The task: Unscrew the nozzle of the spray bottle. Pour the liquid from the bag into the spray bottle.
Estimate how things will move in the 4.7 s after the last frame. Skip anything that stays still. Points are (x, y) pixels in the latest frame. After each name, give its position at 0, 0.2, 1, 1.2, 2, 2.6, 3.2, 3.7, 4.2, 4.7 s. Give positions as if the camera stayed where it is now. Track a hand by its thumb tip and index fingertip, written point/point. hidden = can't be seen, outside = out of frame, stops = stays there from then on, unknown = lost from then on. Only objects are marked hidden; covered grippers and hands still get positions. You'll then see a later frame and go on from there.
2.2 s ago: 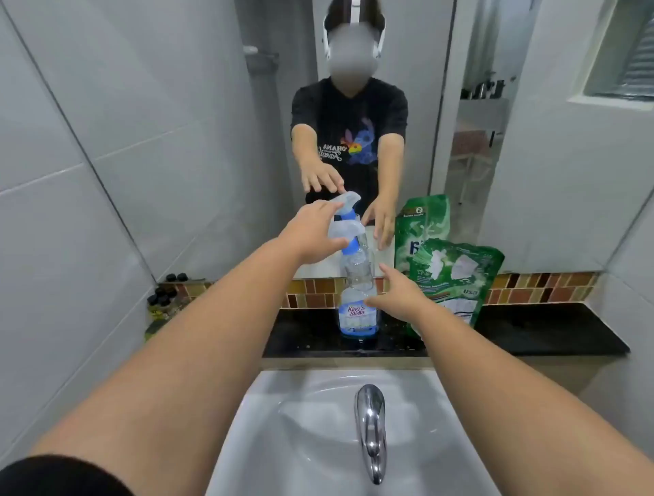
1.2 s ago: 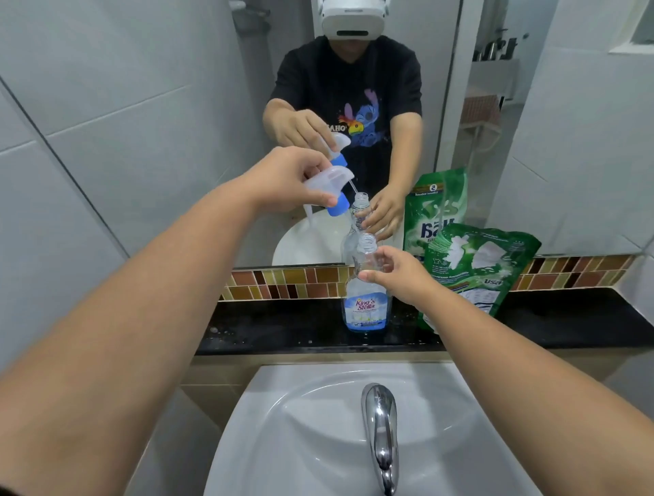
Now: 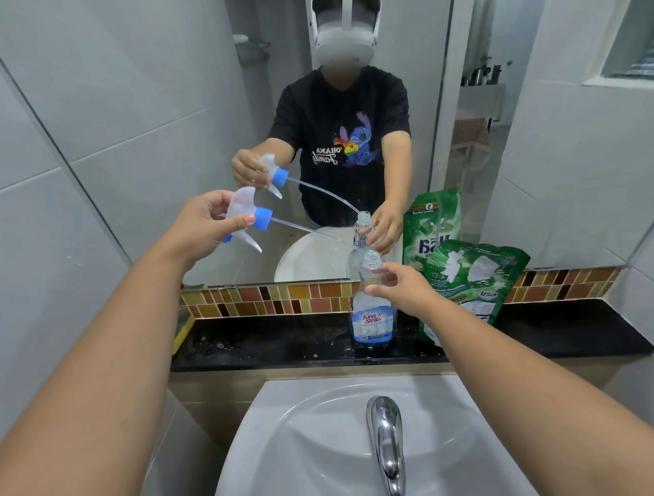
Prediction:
white and blue spray nozzle with tube: (248, 213) (242, 218) (233, 214) (224, 229) (251, 316) (280, 374) (305, 408) (330, 403) stops
left hand: (255, 216)/(251, 206) (250, 223)/(246, 212) (241, 215)/(238, 203) (231, 230)/(227, 218) (253, 310)/(255, 310) (275, 373)/(282, 370) (305, 401)/(292, 399) (332, 398)/(320, 394) (331, 399)/(313, 383) (365, 322)/(345, 295)
right hand: (364, 288)/(371, 271) (363, 288)/(369, 271) (364, 288)/(371, 271) (364, 287)/(371, 270) (364, 287)/(372, 269) (382, 296)/(383, 267) (455, 287)/(434, 279) (516, 313)/(531, 297) (486, 312)/(486, 303) (482, 314)/(478, 310)

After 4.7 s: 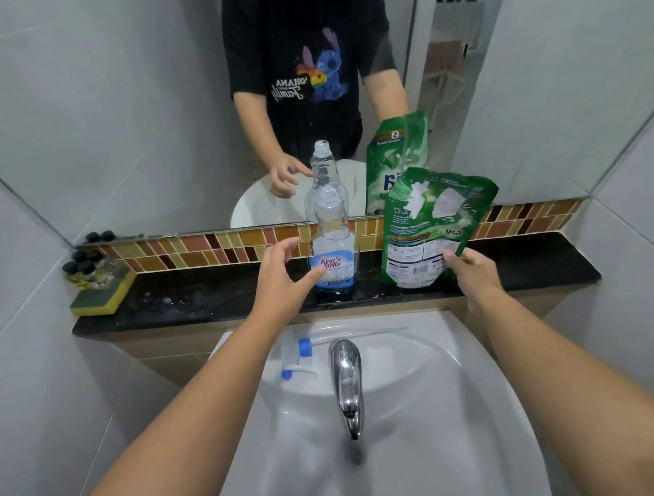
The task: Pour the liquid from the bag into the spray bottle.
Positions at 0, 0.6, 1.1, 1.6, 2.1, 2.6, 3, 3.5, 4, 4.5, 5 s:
green detergent refill pouch: (430, 227) (427, 200) (429, 163) (421, 149) (412, 141) (411, 136) (408, 125) (397, 123) (397, 121) (402, 113) (404, 110)
left hand: (323, 265)/(301, 238) (336, 237)/(317, 216) (342, 233)/(331, 218) (341, 238)/(330, 215) stops
right hand: (447, 251)/(443, 247) (473, 215)/(466, 213) (490, 152)/(482, 156) (481, 118)/(471, 123) (458, 93)/(452, 99) (450, 81)/(440, 82) (446, 61)/(437, 59) (431, 49)/(421, 48) (434, 42)/(422, 41) (443, 34)/(429, 35) (446, 30)/(430, 31)

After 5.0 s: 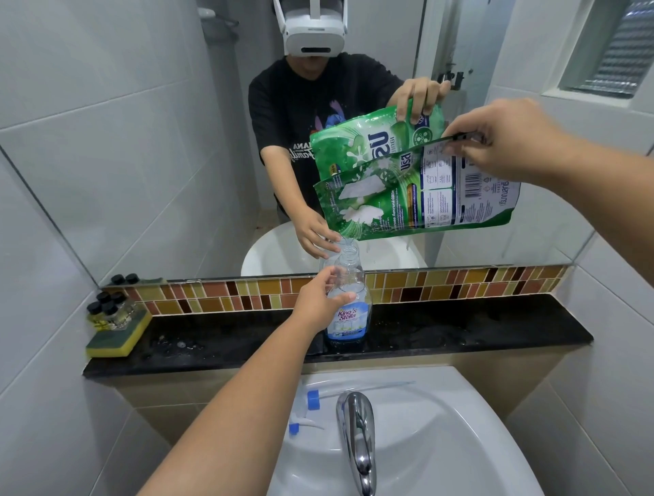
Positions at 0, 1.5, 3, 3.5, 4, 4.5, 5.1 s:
green detergent refill pouch: (419, 193) (420, 193) (421, 212) (421, 218) (421, 220) stops
right hand: (451, 140)/(438, 139) (449, 141)/(440, 140) (455, 174)/(450, 173) (460, 188)/(453, 191) (463, 196)/(457, 193) (470, 199)/(463, 197) (476, 207)/(470, 208)

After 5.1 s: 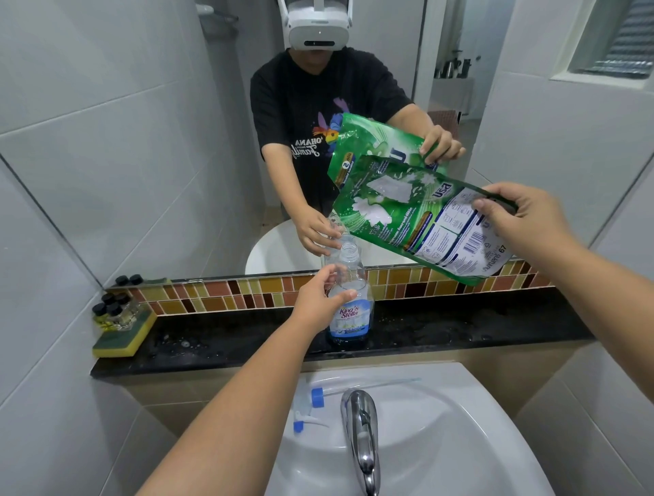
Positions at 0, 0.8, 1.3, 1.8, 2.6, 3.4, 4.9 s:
green detergent refill pouch: (423, 219) (425, 222) (422, 231) (423, 231) (425, 213) (419, 207) (415, 201)
left hand: (354, 288)/(343, 267) (354, 289)/(343, 267) (354, 290)/(343, 268) (354, 289)/(343, 267) (358, 276)/(341, 252) (356, 271)/(342, 251) (355, 270)/(341, 249)
right hand: (478, 200)/(472, 201) (478, 209)/(471, 209) (474, 223)/(468, 225) (476, 225)/(469, 223) (467, 182)/(460, 181) (452, 167)/(446, 167) (454, 153)/(442, 146)

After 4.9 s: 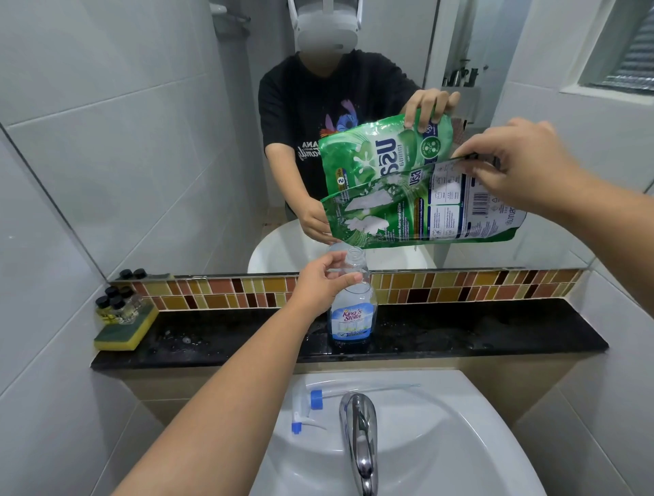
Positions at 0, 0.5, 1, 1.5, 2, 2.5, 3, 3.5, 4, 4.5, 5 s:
green detergent refill pouch: (424, 207) (425, 205) (426, 202) (428, 201) (429, 201) (426, 206) (427, 209) (426, 220) (430, 235) (428, 245) (430, 252)
right hand: (465, 161)/(453, 154) (467, 158)/(454, 151) (468, 154)/(456, 146) (468, 153)/(457, 145) (468, 152)/(457, 146) (470, 160)/(456, 153) (470, 162)/(457, 156) (470, 180)/(462, 175) (485, 210)/(477, 203) (487, 229)/(480, 220) (489, 247)/(483, 237)

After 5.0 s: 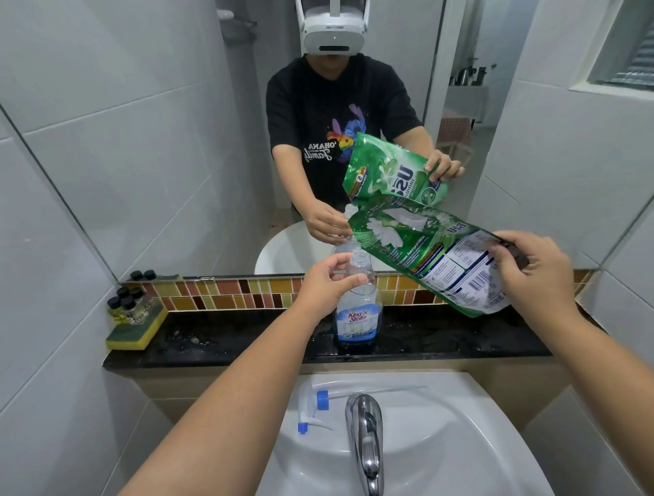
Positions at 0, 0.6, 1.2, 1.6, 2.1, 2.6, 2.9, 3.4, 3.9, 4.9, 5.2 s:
green detergent refill pouch: (435, 253) (437, 257) (439, 241) (446, 228) (435, 224) (431, 214) (431, 210) (429, 204) (426, 201) (431, 195) (434, 194)
right hand: (495, 247)/(489, 238) (495, 257)/(490, 247) (501, 250)/(498, 245) (502, 212)/(497, 203) (473, 188)/(469, 188) (462, 172)/(460, 171) (462, 167)/(454, 164) (462, 158)/(451, 151) (454, 155)/(445, 149) (465, 145)/(454, 138) (468, 145)/(457, 140)

